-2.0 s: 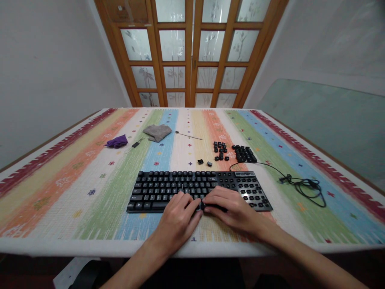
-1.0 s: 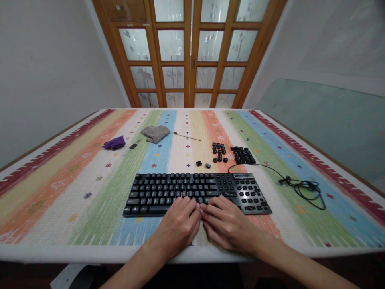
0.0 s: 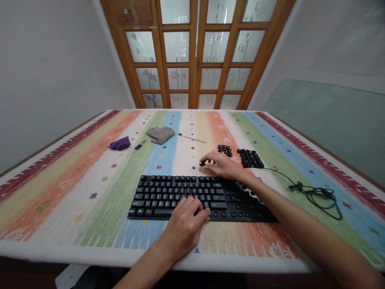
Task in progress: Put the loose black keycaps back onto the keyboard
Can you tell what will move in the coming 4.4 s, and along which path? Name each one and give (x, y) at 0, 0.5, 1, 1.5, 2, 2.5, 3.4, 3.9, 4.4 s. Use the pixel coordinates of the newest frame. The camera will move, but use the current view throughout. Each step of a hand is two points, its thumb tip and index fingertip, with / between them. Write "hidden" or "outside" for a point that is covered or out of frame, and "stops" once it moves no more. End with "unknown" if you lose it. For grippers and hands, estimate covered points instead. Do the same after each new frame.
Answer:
black keycap: (202, 164) (213, 187) (216, 206) (215, 214) (215, 212) (214, 214) hidden hidden hidden
black keycap: (214, 169) (214, 169) (214, 169) (214, 169) (214, 169) (214, 169) (214, 169) (211, 167) (213, 200)
left hand: (206, 215)/(210, 215) (208, 215)/(211, 211) (213, 213)/(216, 203) (212, 216)/(214, 213) (211, 217)/(215, 210) (210, 216)/(213, 209) (217, 219)/(219, 215) (214, 216)/(216, 212) (214, 209)/(211, 192)
right hand: (205, 167)/(200, 165) (216, 188)/(207, 184) (220, 206)/(216, 206) (220, 218)/(214, 213) (220, 216)/(216, 213) (220, 216)/(220, 221) (218, 170)/(218, 170) (213, 169)/(211, 168) (220, 201)/(211, 196)

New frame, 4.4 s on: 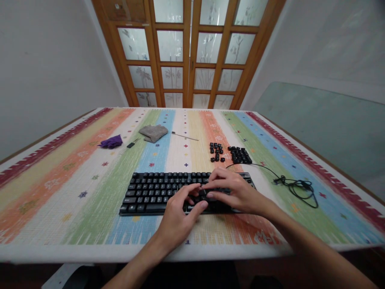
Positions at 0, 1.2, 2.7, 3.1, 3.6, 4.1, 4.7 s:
black wired keyboard: (194, 193) (194, 193) (193, 193) (192, 193) (177, 191) (169, 190) (169, 189)
black keycap: (203, 193) (213, 208) (190, 203) stops
left hand: (204, 202)/(202, 186) (207, 211)/(213, 204) (195, 214)/(192, 180) (192, 214)/(190, 182) (182, 211)/(180, 180) (177, 204)/(176, 176) (193, 192)/(192, 167)
right hand: (209, 194)/(201, 190) (220, 211)/(214, 208) (247, 196)/(247, 185) (250, 192)/(251, 187) (242, 193)/(244, 195) (231, 187)/(231, 191) (222, 158)/(223, 162)

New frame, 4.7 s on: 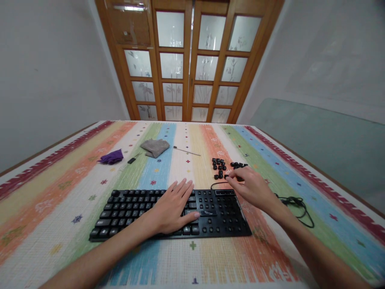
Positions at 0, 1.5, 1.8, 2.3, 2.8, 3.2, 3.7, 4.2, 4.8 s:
black keycap: (214, 160) (211, 156) (204, 176) (200, 191) (199, 190) (199, 191) (201, 192) (201, 192) hidden
left hand: (199, 216)/(196, 186) (197, 209)/(196, 187) (197, 209)/(195, 185) (199, 197)/(197, 193) (199, 195)/(198, 192) (198, 196)/(197, 193) (199, 195)/(204, 195) (200, 194)/(202, 196) (202, 195)/(200, 198)
right hand: (228, 177)/(229, 181) (210, 156)/(208, 156) (203, 176)/(202, 175) (202, 193)/(200, 193) (202, 192)/(200, 190) (203, 193)/(201, 191) (202, 193)/(202, 186) (207, 191)/(202, 185) (220, 159)/(218, 160)

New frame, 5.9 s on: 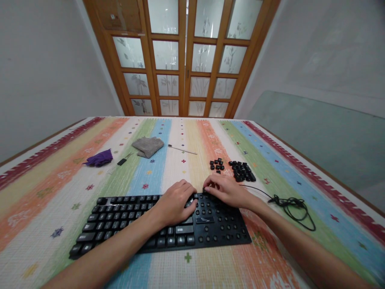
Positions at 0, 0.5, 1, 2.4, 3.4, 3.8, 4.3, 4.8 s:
black keycap: (220, 160) (220, 160) (220, 160) (219, 158) (207, 194) stops
left hand: (196, 200)/(196, 198) (196, 200)/(198, 195) (196, 201)/(203, 194) (197, 201)/(201, 198) (198, 203)/(205, 194) (200, 206)/(210, 196) stops
right hand: (206, 187)/(205, 189) (204, 197)/(199, 194) (203, 199)/(200, 195) (221, 159)/(218, 160) (210, 197)/(209, 194) stops

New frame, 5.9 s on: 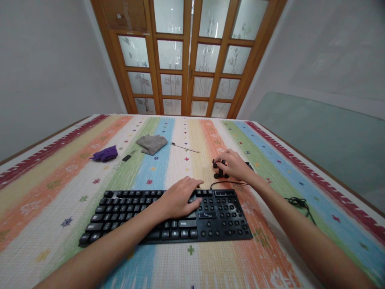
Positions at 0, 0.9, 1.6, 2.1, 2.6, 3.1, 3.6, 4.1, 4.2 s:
black keycap: (214, 161) (210, 159) (200, 199) (199, 199) (199, 198) (199, 198) hidden hidden hidden
black keycap: (219, 161) (219, 161) (219, 161) (219, 161) (219, 161) (219, 161) (217, 162) (212, 162) (208, 173)
left hand: (200, 200)/(204, 185) (202, 202)/(203, 192) (198, 205)/(199, 196) (196, 203)/(200, 197) (197, 203)/(200, 199) (197, 203)/(200, 198) (200, 203)/(202, 206) (197, 207)/(201, 200) (194, 207)/(198, 200)
right hand: (217, 163)/(214, 165) (212, 160)/(208, 159) (203, 201)/(200, 204) (205, 203)/(201, 206) (204, 203)/(200, 207) (206, 198)/(203, 203) (217, 166)/(215, 169) (215, 165)/(212, 165) (212, 175)/(210, 174)

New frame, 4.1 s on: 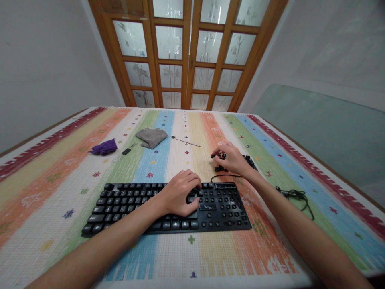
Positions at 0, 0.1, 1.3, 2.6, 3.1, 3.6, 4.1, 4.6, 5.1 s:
black keycap: (213, 156) (208, 166) (203, 193) (205, 193) (205, 193) (205, 193) hidden hidden hidden
black keycap: (225, 155) (225, 155) (225, 155) (225, 155) (220, 154) (212, 157) (208, 192) stops
left hand: (197, 199)/(201, 193) (195, 200)/(198, 192) (193, 190)/(195, 191) (195, 191)/(197, 193) (200, 196)/(200, 195) (202, 197)/(201, 196) (203, 199)/(202, 192) (202, 197)/(202, 195) (200, 203)/(206, 192)
right hand: (216, 158)/(213, 158) (212, 168)/(211, 167) (205, 203)/(201, 204) (228, 158)/(225, 160) (220, 154)/(218, 157) (215, 159)/(212, 158) (210, 196)/(206, 196) (210, 196)/(205, 196) (210, 196)/(207, 198)

